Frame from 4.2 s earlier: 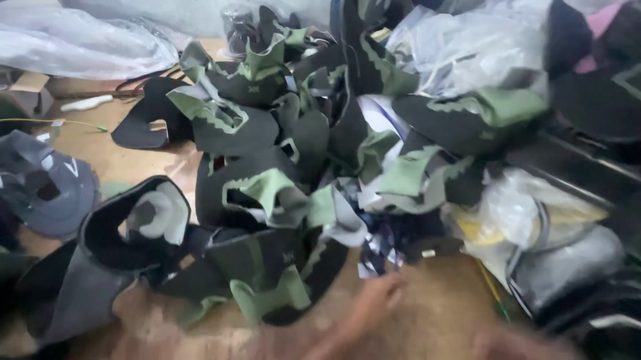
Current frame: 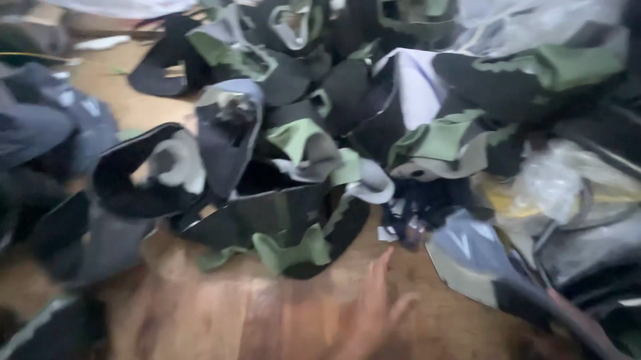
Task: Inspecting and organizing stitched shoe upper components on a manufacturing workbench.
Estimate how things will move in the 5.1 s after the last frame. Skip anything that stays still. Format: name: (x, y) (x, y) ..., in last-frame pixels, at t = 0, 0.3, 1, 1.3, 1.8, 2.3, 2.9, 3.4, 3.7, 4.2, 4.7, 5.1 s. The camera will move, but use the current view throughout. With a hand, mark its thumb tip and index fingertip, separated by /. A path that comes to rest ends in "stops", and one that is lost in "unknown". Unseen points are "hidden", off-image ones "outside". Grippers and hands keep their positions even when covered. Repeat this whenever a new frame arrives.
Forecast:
blue-gray shoe upper with white logo: hidden (427, 357) outside outside outside outside (392, 301) (429, 272) (442, 272) (439, 285) (445, 263) (447, 257)
left hand: (416, 295)/(389, 250) (387, 357)/(408, 323) (395, 353)/(404, 306) (364, 331)/(368, 285) (414, 349)/(436, 330) (415, 298)/(441, 292) (396, 319)/(397, 289) (405, 294)/(411, 276) (413, 297)/(414, 286) (426, 329)/(428, 296) (441, 337)/(434, 295) (443, 340)/(435, 300)

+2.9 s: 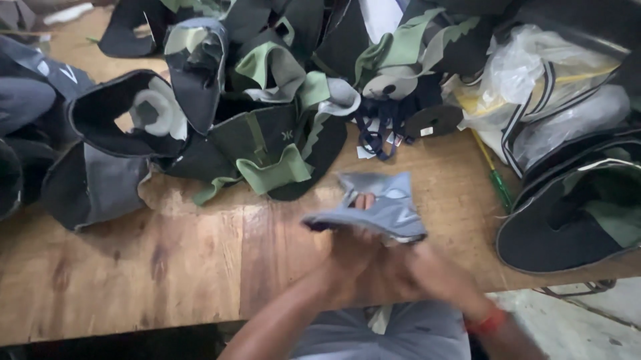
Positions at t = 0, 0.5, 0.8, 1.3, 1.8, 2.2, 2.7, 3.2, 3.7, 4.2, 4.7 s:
blue-gray shoe upper with white logo: (371, 208) (403, 179) (414, 177) (412, 188) (421, 174) (421, 167) (412, 195) (415, 202) (419, 165) (415, 202) (415, 194)
left hand: (374, 220)/(372, 195) (383, 203)/(388, 187) (390, 202)/(391, 194) (401, 224)/(402, 197) (415, 230)/(408, 199) (416, 231)/(408, 199) (415, 227)/(406, 223) (405, 239)/(398, 227) (396, 192)/(400, 191) (393, 225)/(406, 216) (417, 198)/(419, 185)
right hand: (409, 274)/(413, 265) (406, 206)/(403, 191) (409, 208)/(409, 192) (418, 207)/(417, 199) (427, 195)/(428, 195) (403, 200)/(401, 191) (412, 205)/(401, 203) (407, 222)/(398, 201) (417, 242)/(415, 240) (416, 231)/(416, 201) (420, 221)/(413, 198)

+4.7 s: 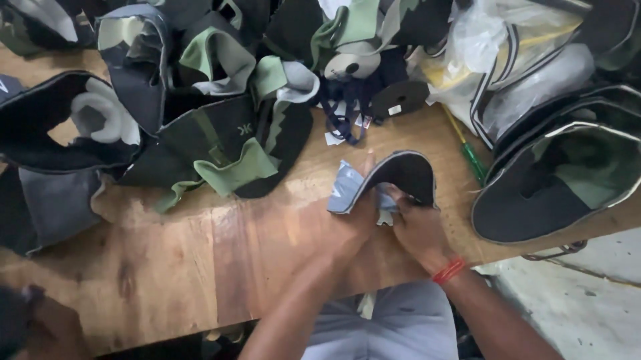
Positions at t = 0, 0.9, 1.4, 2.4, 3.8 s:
blue-gray shoe upper with white logo: (386, 183) (395, 170) (399, 201) (365, 185) (359, 190)
left hand: (387, 188)/(388, 174) (381, 193)/(379, 179) (388, 262)/(398, 213) (367, 189)/(366, 174) (366, 190)/(368, 171)
right hand: (394, 210)/(384, 187) (396, 208)/(395, 184) (398, 225)/(391, 187) (371, 228)/(387, 191) (396, 217)/(386, 202)

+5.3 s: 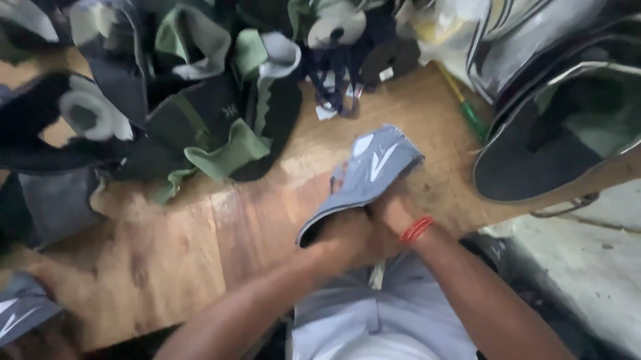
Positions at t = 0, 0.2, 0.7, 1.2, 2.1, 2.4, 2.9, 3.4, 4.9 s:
blue-gray shoe upper with white logo: (363, 180) (359, 188) (326, 202) (398, 178) (396, 180) (402, 179) (398, 172) (402, 178) (403, 185)
left hand: (375, 222)/(369, 197) (373, 240)/(369, 207) (378, 215)/(378, 182) (357, 194)/(357, 185) (353, 200)/(356, 180) (363, 185)/(359, 159) (358, 203)/(362, 183) (358, 219)/(353, 225) (383, 270)/(369, 230)
right hand: (361, 189)/(354, 174) (369, 203)/(365, 185) (372, 172)/(357, 158) (390, 193)/(366, 164) (383, 187)/(371, 170) (376, 185)/(382, 166) (379, 183)/(378, 159) (387, 173)/(380, 159) (390, 203)/(384, 187)

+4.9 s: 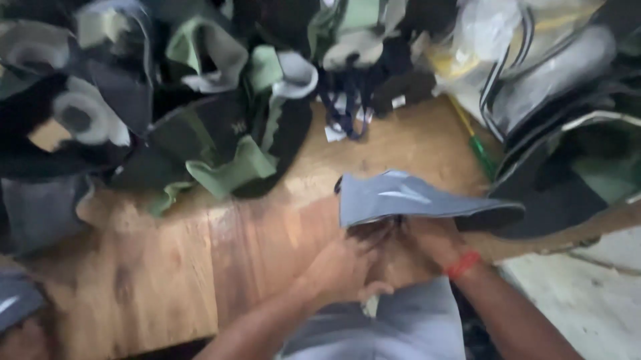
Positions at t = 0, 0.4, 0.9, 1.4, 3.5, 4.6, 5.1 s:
blue-gray shoe upper with white logo: (416, 202) (391, 194) (389, 218) (396, 258) hidden hidden hidden
blue-gray shoe upper with white logo: (115, 55) (115, 55) (115, 55) (115, 55) (126, 53) (380, 249) (357, 288)
left hand: (390, 291)/(377, 247) (393, 271)/(391, 237) (397, 283)/(376, 250) (413, 352)/(401, 295) (193, 82)/(166, 65) (318, 266)/(325, 264) (319, 183)/(331, 175)
right hand: (400, 219)/(394, 201) (320, 238)/(343, 213) (433, 229)/(411, 198) (480, 210)/(421, 207) unknown

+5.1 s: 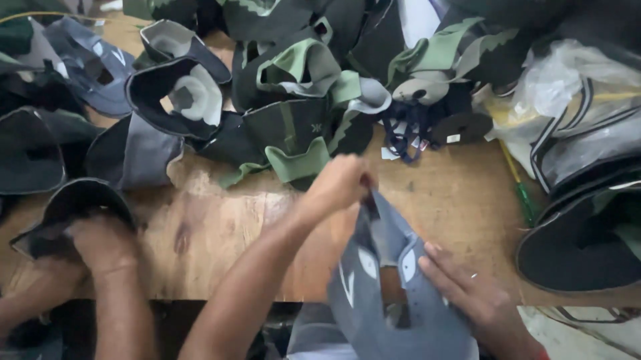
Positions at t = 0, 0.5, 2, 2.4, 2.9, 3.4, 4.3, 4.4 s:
blue-gray shoe upper with white logo: (391, 285) (419, 200) (422, 190) (424, 194) (427, 212) outside outside outside
black and green shoe upper: hidden hidden (340, 25) (340, 25) (340, 25) (340, 25) (438, 153) (452, 173)
left hand: (368, 191)/(380, 186) (420, 330)/(440, 342) (407, 205)/(411, 186) (407, 227)/(413, 203) (411, 276)/(424, 242) (363, 252)/(361, 250) (362, 238)/(367, 246) (359, 230)/(376, 236)
right hand: (447, 279)/(427, 252) (463, 231)/(460, 217) (416, 206)/(430, 197) (418, 224)/(423, 212) (454, 240)/(456, 222) outside unknown

